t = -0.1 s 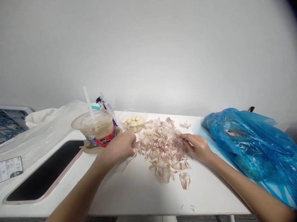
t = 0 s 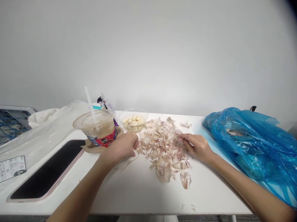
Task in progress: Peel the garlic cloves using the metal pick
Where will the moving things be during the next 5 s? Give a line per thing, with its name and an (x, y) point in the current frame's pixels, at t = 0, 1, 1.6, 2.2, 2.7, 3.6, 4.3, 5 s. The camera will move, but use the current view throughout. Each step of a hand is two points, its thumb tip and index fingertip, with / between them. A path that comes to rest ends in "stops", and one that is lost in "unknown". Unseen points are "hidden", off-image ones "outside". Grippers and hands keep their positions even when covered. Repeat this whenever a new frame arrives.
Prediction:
metal pick: hidden hidden hidden hidden (180, 137) (178, 133) (175, 133) (174, 133)
garlic clove with pinkish skin: hidden (154, 128) (167, 140) (164, 135) (165, 133) (163, 130) (159, 130) (159, 133)
left hand: (131, 153)/(135, 151) (161, 131)/(160, 128) (168, 142)/(169, 140) (165, 138)/(164, 138) (166, 137)/(165, 132) (163, 132)/(166, 125) (161, 131)/(165, 127) (162, 132)/(164, 128)
right hand: (183, 141)/(179, 139) (181, 145)/(177, 142) (176, 137)/(172, 133) (173, 139)/(169, 135) (177, 139)/(174, 136) (174, 135)/(173, 141) (171, 137)/(172, 144) (170, 137)/(171, 144)

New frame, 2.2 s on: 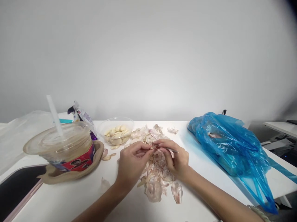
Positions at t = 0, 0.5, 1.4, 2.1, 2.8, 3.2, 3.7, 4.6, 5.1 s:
metal pick: hidden (170, 148) (167, 143) (164, 144) (163, 144) (163, 145) (161, 144) (162, 139) (165, 144)
garlic clove with pinkish skin: (153, 147) (154, 144) (151, 142) (147, 142) (148, 145) (149, 145) (149, 143) (149, 142) (153, 140)
left hand: (154, 151)/(153, 150) (156, 149)/(153, 144) (152, 144)/(154, 135) (149, 143)/(153, 137) (150, 144)/(152, 139) (149, 145)/(149, 141) (151, 143)/(151, 138) (152, 144)/(149, 137) (156, 142)/(154, 136)
right hand: (163, 151)/(159, 148) (167, 150)/(164, 148) (163, 146)/(163, 152) (160, 148)/(162, 155) (160, 149)/(161, 155) (159, 149)/(160, 155) (160, 148)/(160, 152) (160, 139)/(161, 144) (163, 144)/(160, 146)

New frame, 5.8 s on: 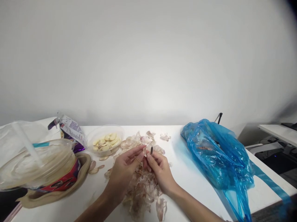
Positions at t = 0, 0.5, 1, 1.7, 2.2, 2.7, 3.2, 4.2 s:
metal pick: (152, 151) (165, 151) (165, 157) (163, 159) (161, 163) (159, 166) (161, 160) (159, 162)
garlic clove with pinkish skin: (145, 151) (144, 155) (146, 155) (146, 157) (146, 157) (143, 154) (144, 155) (146, 156)
left hand: (146, 152)/(145, 146) (147, 157)/(146, 153) (146, 157)/(148, 151) (146, 158)/(148, 153) (147, 158)/(149, 152) (144, 155)/(145, 150) (146, 156)/(147, 151) (146, 157)/(148, 151)
right hand: (148, 155)/(147, 168) (165, 151)/(157, 153) (157, 158)/(156, 156) (155, 159)/(153, 157) (155, 160)/(152, 163) (153, 165)/(149, 167) (153, 160)/(152, 157) (153, 161)/(150, 160)

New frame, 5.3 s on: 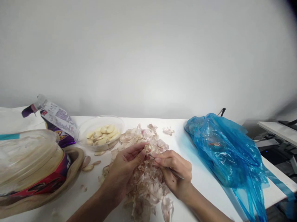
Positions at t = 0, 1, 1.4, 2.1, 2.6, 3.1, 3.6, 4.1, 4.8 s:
metal pick: (168, 168) (161, 170) (162, 169) (162, 166) stops
left hand: (149, 151)/(149, 144) (145, 147)/(144, 140) (146, 148)/(145, 141) stops
right hand: (160, 165)/(155, 165) (157, 169)/(150, 174) (155, 167)/(150, 171) (154, 166)/(151, 163) (153, 165)/(150, 164) (152, 164)/(149, 163) stops

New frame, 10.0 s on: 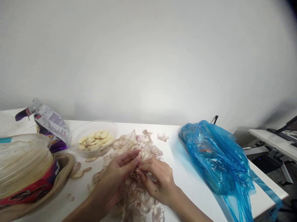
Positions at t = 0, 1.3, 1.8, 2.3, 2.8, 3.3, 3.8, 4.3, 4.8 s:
metal pick: (149, 174) (158, 173) (160, 169) (158, 168) (161, 167) (163, 166) (162, 170) (167, 178) (164, 165)
garlic clove with pinkish skin: (140, 155) (139, 155) (140, 156) (138, 155) (140, 156) (144, 159) (142, 162) stops
left hand: (142, 158)/(142, 151) (140, 157)/(141, 150) (141, 157)/(142, 150) (140, 156)/(140, 149) (142, 156)/(142, 151) (146, 161)/(146, 154) (147, 163)/(144, 158) stops
right hand: (141, 174)/(139, 175) (148, 170)/(146, 168) (151, 167)/(148, 163) (151, 166)/(148, 163) (153, 165)/(151, 162) (156, 164)/(153, 161) (154, 167)/(151, 164) (155, 172)/(153, 169) (155, 165)/(152, 162)

